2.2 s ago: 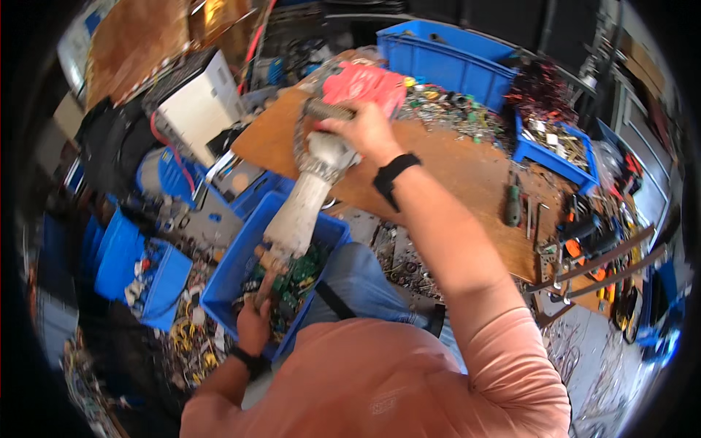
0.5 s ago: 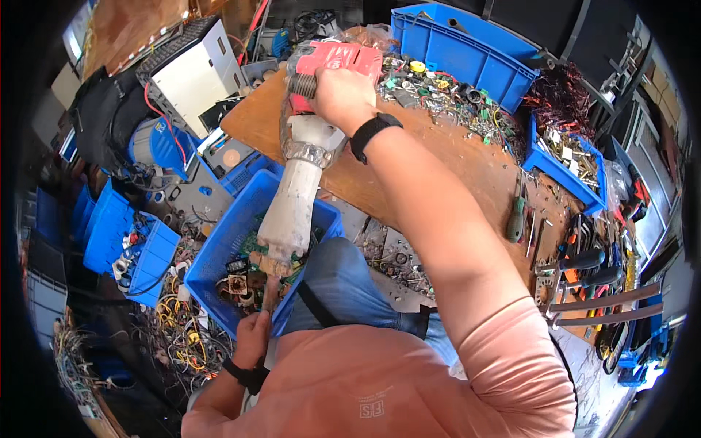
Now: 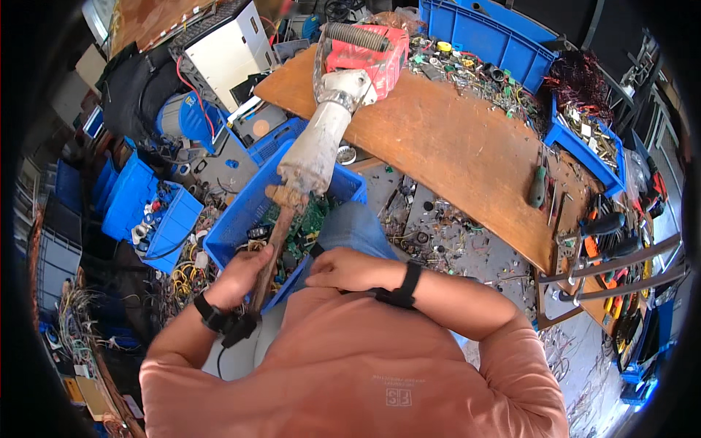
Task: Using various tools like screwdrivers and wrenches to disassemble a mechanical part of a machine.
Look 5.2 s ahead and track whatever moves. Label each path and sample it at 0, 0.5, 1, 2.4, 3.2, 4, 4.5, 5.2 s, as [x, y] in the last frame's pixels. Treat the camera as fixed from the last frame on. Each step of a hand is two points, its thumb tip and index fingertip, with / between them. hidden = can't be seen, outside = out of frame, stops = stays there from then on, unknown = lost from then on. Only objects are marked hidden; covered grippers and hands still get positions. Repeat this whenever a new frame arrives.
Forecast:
red and grey demolition hammer: [331, 118] [344, 117] [409, 126] [424, 112] [424, 112] [416, 116] stops
dark L-shaped hex key: hidden hidden hidden [549, 188] [548, 196] [501, 189] [498, 177] [499, 172]
left hand: [269, 247]/[274, 272] [306, 252]/[308, 269] [443, 256]/[453, 266] [356, 121]/[363, 106] [320, 101]/[323, 88] [427, 41]/[412, 34] [426, 42]/[407, 29] [424, 37]/[405, 27]
right hand: [310, 280]/[321, 282] [288, 303]/[292, 307] [444, 309]/[437, 304] [559, 187]/[561, 192] [557, 210]/[558, 209] [529, 199]/[529, 203] [514, 179]/[518, 173] [515, 173]/[518, 167]

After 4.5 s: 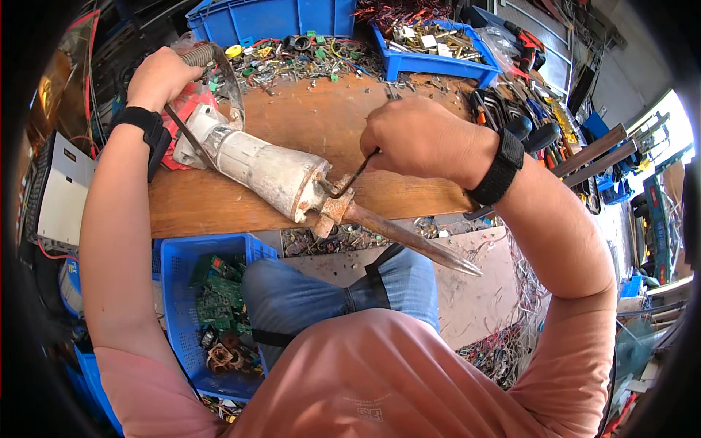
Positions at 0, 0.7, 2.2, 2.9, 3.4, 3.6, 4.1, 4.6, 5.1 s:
red and grey demolition hammer: [239, 154] [235, 156] [237, 154] [251, 148] [247, 141] [243, 140] [218, 141] [220, 135] [228, 132]
dark L-shaped hex key: [359, 171] [357, 162] [328, 184] [321, 196] hidden hidden hidden hidden [325, 100]
left hand: [198, 74]/[174, 73] [193, 70]/[171, 72] [193, 68]/[177, 71] [198, 62]/[193, 59] [194, 67]/[174, 65] [195, 66]/[171, 66] [175, 70]/[151, 73] [286, 148]/[269, 112] [184, 67]/[166, 53]
right hand: [378, 163]/[379, 151] [376, 153]/[375, 141] [308, 121]/[331, 139] [324, 98]/[339, 143] [328, 43]/[328, 78] [319, 47]/[315, 79] [275, 43]/[279, 75] [298, 30]/[303, 52] [310, 25]/[310, 50]

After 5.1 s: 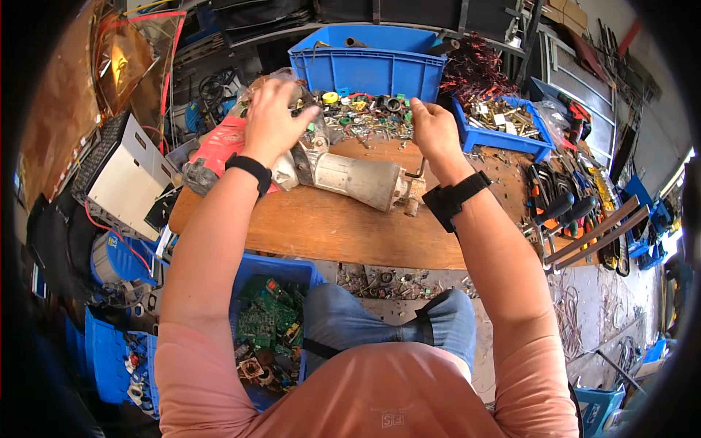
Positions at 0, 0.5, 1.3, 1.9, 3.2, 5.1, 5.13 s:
red and grey demolition hammer: [331, 172] [334, 172] [328, 171] [327, 170] [327, 172] [336, 140] [336, 140]
dark L-shaped hex key: [422, 164] [419, 173] [418, 174] [421, 174] hidden [442, 75] [442, 76]
long silver ring wrench: hidden hidden hidden hidden hidden [608, 25] [588, 20]
left hand: [311, 107]/[293, 88] [292, 95]/[277, 94] [292, 97]/[271, 98] [291, 95]/[266, 97] [280, 95]/[266, 93] [413, 56]/[416, 54] [432, 45]/[435, 45]
right hand: [419, 100]/[414, 120] [415, 95]/[413, 114] [408, 98]/[410, 115] [412, 96]/[409, 112] [419, 169]/[438, 130] unknown

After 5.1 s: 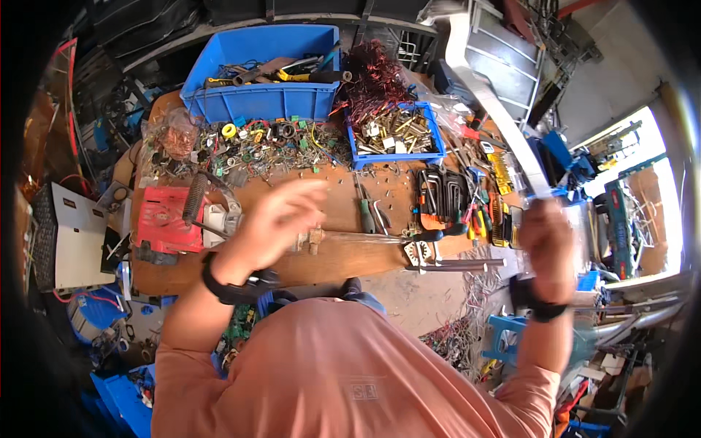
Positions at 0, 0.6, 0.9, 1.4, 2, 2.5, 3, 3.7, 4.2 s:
red and grey demolition hammer: [233, 224] [233, 224] [233, 224] [233, 224] [233, 224] [233, 224] [253, 229] [251, 236] [247, 236]
dark L-shaped hex key: [319, 217] hidden hidden hidden [324, 216] [317, 221] [320, 223] [319, 238] [316, 239]
long silver ring wrench: [504, 120] [373, 200] [359, 166] [349, 133] [338, 143] [327, 156] [317, 165] [327, 178] [315, 178]
left hand: [308, 212]/[313, 184] [357, 222]/[350, 223] [361, 200]/[359, 185] [326, 169]/[330, 194] [333, 185]/[330, 200] [254, 181]/[237, 174] [211, 176]/[197, 188] [219, 170]/[207, 167] [304, 248]/[297, 229]
right hand: [543, 203]/[534, 222] [389, 133]/[372, 114] [374, 54]/[362, 77] [371, 44]/[356, 56] [334, 76]/[335, 90] [316, 89]/[324, 110] [294, 88]/[296, 99] [327, 101]/[320, 111] [299, 98]/[304, 108]

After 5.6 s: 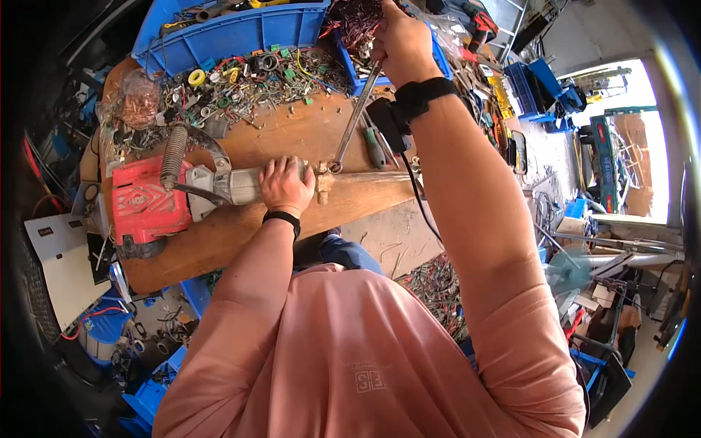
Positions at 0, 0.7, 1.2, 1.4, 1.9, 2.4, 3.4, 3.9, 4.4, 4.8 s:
red and grey demolition hammer: [244, 186] [245, 185] [245, 183] [243, 182] [247, 181] [242, 183] [237, 182] [230, 183] [244, 181] [244, 181]
dark L-shaped hex key: [334, 168] [332, 170] [332, 165] [327, 159] [330, 151] [329, 162] hidden hidden hidden hidden
long silver ring wrench: [363, 96] [349, 101] [351, 93] [355, 86] [345, 73] [345, 80] outside [546, 115] [491, 118] [482, 129]
left hand: [308, 168]/[296, 161] [307, 168]/[296, 161] [304, 161]/[292, 153] [303, 158]/[290, 148] [306, 158]/[295, 151] [304, 159]/[293, 153] [295, 162]/[286, 149] [276, 163]/[262, 142] [250, 256]/[245, 252] [243, 293]/[238, 298]
right hand: [383, 5]/[374, 23] [354, 18]/[349, 31] [345, 19]/[340, 28] [360, 18]/[358, 30] outside/[355, 2] outside/[337, 10] outside [544, 119]/[539, 120] [502, 142]/[497, 147] [479, 159]/[479, 161]

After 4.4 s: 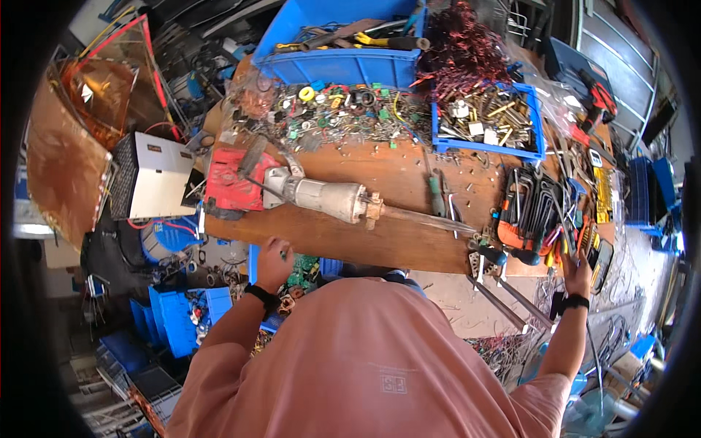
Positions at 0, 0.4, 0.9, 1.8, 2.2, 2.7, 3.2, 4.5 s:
long silver ring wrench: [562, 219] [550, 229] [547, 220] stops
left hand: [291, 251]/[288, 246] [279, 275]/[274, 276] [273, 282]/[271, 282] [288, 263]/[285, 261] [261, 221]/[266, 228] [247, 145]/[260, 156] [253, 147]/[261, 153] [256, 152]/[247, 143]
right hand: [583, 250]/[575, 253] [554, 260]/[553, 263] [562, 264]/[562, 261] [529, 374]/[526, 378] [454, 356]/[455, 363] [391, 252]/[405, 239] [391, 242]/[401, 229] [417, 319]/[417, 322]

